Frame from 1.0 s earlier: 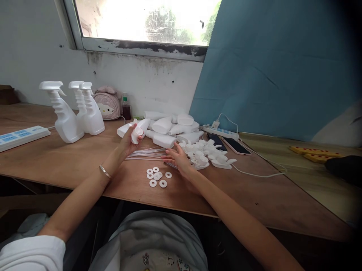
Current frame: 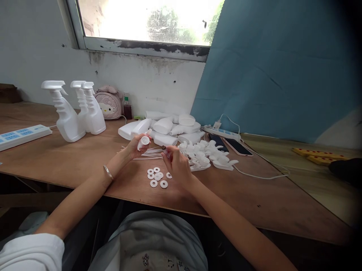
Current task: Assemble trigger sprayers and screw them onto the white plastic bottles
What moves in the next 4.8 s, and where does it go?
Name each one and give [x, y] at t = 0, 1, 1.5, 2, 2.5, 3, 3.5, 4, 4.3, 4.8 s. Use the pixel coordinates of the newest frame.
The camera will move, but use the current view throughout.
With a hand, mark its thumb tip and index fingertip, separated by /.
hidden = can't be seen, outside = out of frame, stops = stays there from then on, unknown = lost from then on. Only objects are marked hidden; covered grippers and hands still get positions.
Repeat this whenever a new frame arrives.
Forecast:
white trigger sprayer head: [144, 142] [152, 149] [153, 151] [156, 156] stops
small clear-handled screwdriver: [166, 151] [169, 162] [170, 159] [172, 156] [176, 149] [177, 147] [176, 151] [178, 148] [178, 147] [173, 154]
left hand: [148, 136]/[150, 138] [158, 143]/[160, 147] [159, 144]/[161, 147] [162, 150]/[160, 154] [161, 150]/[162, 156] stops
right hand: [165, 156]/[165, 151] [167, 163]/[169, 165] [168, 162]/[172, 161] [169, 157]/[171, 156] [175, 148]/[179, 146] [178, 144]/[183, 144] [175, 152]/[179, 149] [175, 148]/[180, 145] [177, 148]/[181, 146] [169, 155]/[173, 152]

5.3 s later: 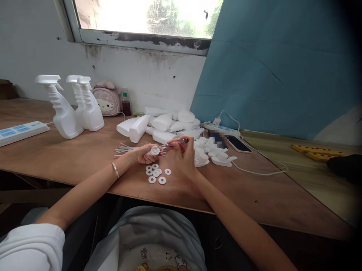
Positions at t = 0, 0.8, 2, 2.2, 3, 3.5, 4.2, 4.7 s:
white trigger sprayer head: [154, 151] [154, 156] hidden hidden [154, 144] [158, 148] [175, 172] [209, 169]
small clear-handled screwdriver: [175, 144] [176, 143] [179, 147] [178, 162] [175, 151] [172, 147] [190, 172] [226, 166]
white ring gasket: hidden [164, 153] [163, 158] [167, 171] stops
right hand: [174, 142]/[179, 141] [175, 140]/[179, 139] [182, 137]/[185, 141] [175, 140]/[178, 149] [176, 141]/[173, 149] [162, 152]/[162, 142] [188, 172]/[184, 174] [217, 170]/[218, 170]

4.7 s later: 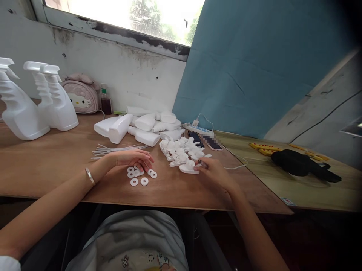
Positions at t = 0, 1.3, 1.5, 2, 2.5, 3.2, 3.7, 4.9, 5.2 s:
small clear-handled screwdriver: [203, 163] [206, 155] [181, 154] [126, 166] [128, 165] [137, 156] stops
white plastic bottle: [23, 116] [23, 116] [23, 116] [14, 113] [6, 111] [149, 126] [154, 132] [149, 134] [150, 135]
white trigger sprayer head: [5, 66] [5, 66] [5, 66] outside outside [201, 125] [206, 131] [195, 139] [194, 140]
left hand: [150, 158]/[153, 162] [150, 153]/[152, 155] [125, 120]/[125, 118] unknown
right hand: [195, 167]/[196, 168] [199, 158]/[199, 155] [187, 164]/[178, 156] [131, 166]/[126, 163] [131, 165]/[126, 163] [168, 125]/[167, 119] [198, 120]/[185, 122] [188, 127]/[179, 128] [187, 128]/[177, 129]

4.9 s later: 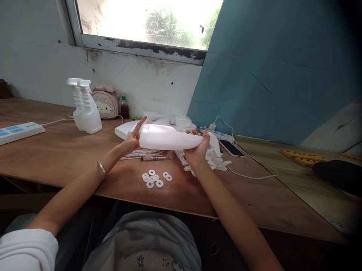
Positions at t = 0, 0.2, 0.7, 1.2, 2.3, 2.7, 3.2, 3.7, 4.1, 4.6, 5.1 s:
white plastic bottle: [165, 138] [166, 139] [156, 135] [142, 120] [164, 122] [169, 121] stops
white trigger sprayer head: [213, 144] [212, 144] [219, 144] [244, 148] [209, 153] [175, 158] [162, 141] [148, 151] [144, 159] [141, 161] [139, 161]
thin white dip tube: hidden hidden [199, 139] [198, 123] [183, 130] [203, 107] [227, 165] [200, 179] hidden hidden hidden
left hand: [148, 145]/[147, 118] [150, 146]/[152, 128] [138, 126]/[144, 128] [121, 116]/[126, 115] [170, 106]/[167, 108] [172, 124]/[174, 131] [159, 139]/[161, 141] [160, 151]/[160, 151] [155, 159]/[151, 160] [154, 158]/[150, 158] [152, 157]/[151, 159]
right hand: [205, 131]/[194, 132] [204, 132]/[193, 133] [210, 131]/[199, 130] [240, 130]/[225, 133] [189, 136]/[190, 140] [176, 140]/[181, 146] [174, 142]/[174, 145] [158, 153]/[159, 156] [152, 163]/[150, 168] [150, 165]/[151, 173] [148, 166]/[149, 174]

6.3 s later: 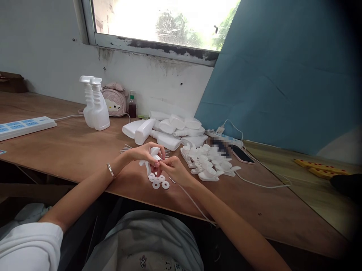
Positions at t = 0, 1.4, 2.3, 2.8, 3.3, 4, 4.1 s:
small clear-handled screwdriver: [160, 158] [160, 158] [155, 160] [167, 147] [168, 164] [172, 164] [173, 162]
white trigger sprayer head: [152, 158] [124, 128] [148, 143] [146, 138] [150, 147] [151, 149] [151, 150]
thin white dip tube: [189, 197] [154, 150] hidden hidden hidden hidden hidden
left hand: [158, 167]/[161, 159] [115, 110]/[127, 121] [153, 141]/[154, 139] [149, 127]/[153, 130] [156, 135]/[159, 143] unknown
right hand: [154, 161]/[154, 176] [175, 143]/[174, 146] [160, 160]/[159, 161] [169, 150]/[165, 145] [165, 164]/[161, 167] [164, 161]/[167, 162] [165, 160]/[167, 161]

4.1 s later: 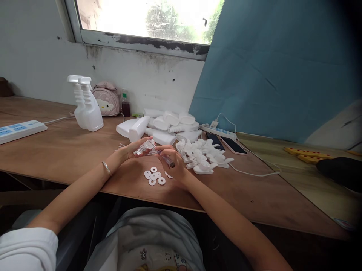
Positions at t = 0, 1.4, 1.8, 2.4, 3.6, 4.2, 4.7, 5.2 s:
small clear-handled screwdriver: [166, 158] [177, 140] [175, 143] [170, 144] [164, 154] [158, 157] [157, 162] [157, 162]
white trigger sprayer head: [145, 148] [147, 150] [147, 150] hidden [146, 145] [150, 142] [156, 144] [159, 148]
white ring gasket: hidden [151, 149] [151, 148] hidden [153, 167] stops
right hand: [159, 156]/[161, 157] [169, 139]/[176, 138] [165, 144]/[172, 141] [166, 141]/[169, 143] [160, 147]/[159, 155] [156, 159]/[161, 161] [159, 148]/[163, 140] [162, 146]/[166, 143]

